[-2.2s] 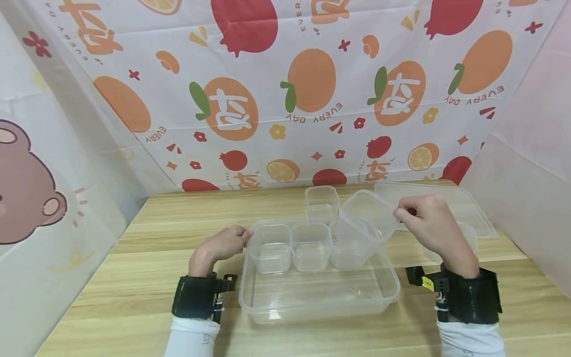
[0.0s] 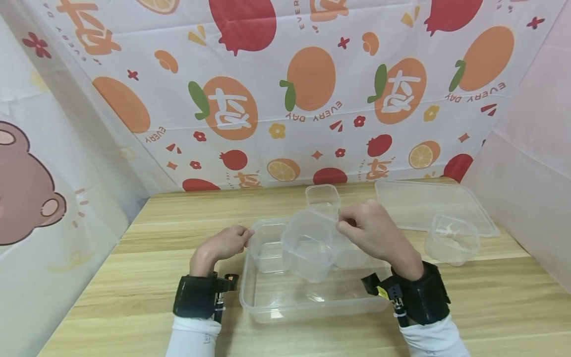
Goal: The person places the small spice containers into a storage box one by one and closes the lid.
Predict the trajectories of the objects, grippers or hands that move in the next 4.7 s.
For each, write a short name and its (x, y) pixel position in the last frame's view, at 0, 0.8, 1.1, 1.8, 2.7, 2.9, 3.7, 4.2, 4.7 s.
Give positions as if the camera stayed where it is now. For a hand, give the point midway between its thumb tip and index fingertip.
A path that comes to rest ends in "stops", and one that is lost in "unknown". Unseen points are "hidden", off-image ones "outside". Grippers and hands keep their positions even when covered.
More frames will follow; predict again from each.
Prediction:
small clear plastic container: (310, 245) (289, 255) (284, 258) (278, 263) (274, 270) (273, 273) (271, 277) stops
right hand: (329, 228) (308, 235) (303, 237) (293, 243) (288, 249) (285, 252) (285, 256) (287, 261) (287, 263)

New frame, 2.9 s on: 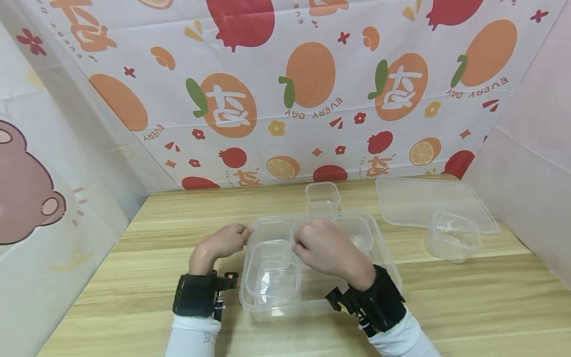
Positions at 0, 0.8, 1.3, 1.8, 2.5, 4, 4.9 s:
small clear plastic container: (273, 272) (271, 276) (272, 277) (272, 279) (271, 283) stops
right hand: (285, 252) (285, 256) (286, 260) (287, 262) (282, 275) (306, 241) (328, 228)

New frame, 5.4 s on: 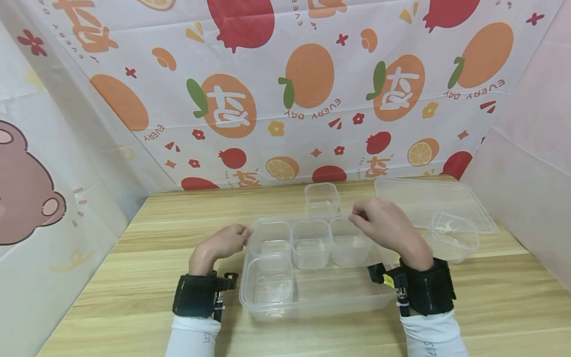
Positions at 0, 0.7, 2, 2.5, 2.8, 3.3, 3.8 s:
right hand: (337, 222) (354, 216) (383, 213) (398, 214) (405, 215) (416, 217) (430, 220)

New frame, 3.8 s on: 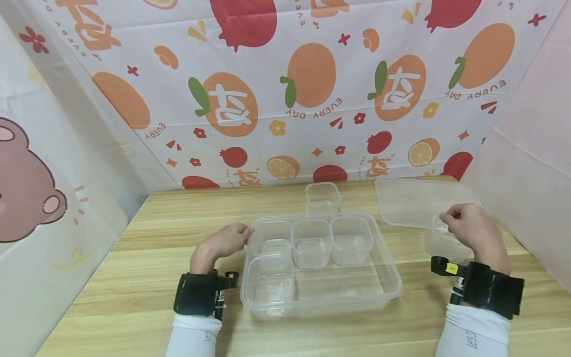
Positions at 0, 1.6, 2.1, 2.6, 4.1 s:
small clear plastic container: (451, 238) hidden hidden hidden (412, 205)

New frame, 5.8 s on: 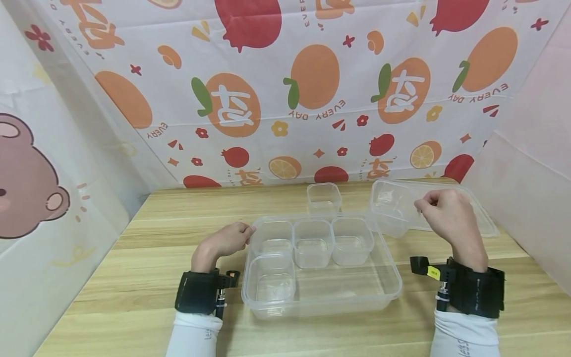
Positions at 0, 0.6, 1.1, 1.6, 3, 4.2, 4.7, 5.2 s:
small clear plastic container: (393, 209) (382, 211) (378, 213) (373, 216) (357, 227) (348, 238) (343, 246) (340, 251)
right hand: (406, 207) (396, 208) (390, 209) (384, 210) (371, 218) (356, 226) (352, 231) (351, 235)

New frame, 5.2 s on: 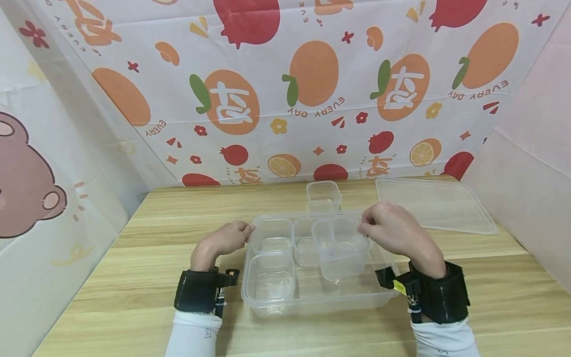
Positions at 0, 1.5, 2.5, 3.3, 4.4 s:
small clear plastic container: (339, 249) (322, 260) (317, 265) (316, 272) (316, 274)
right hand: (350, 233) (334, 241) (330, 248) (332, 258) (326, 271)

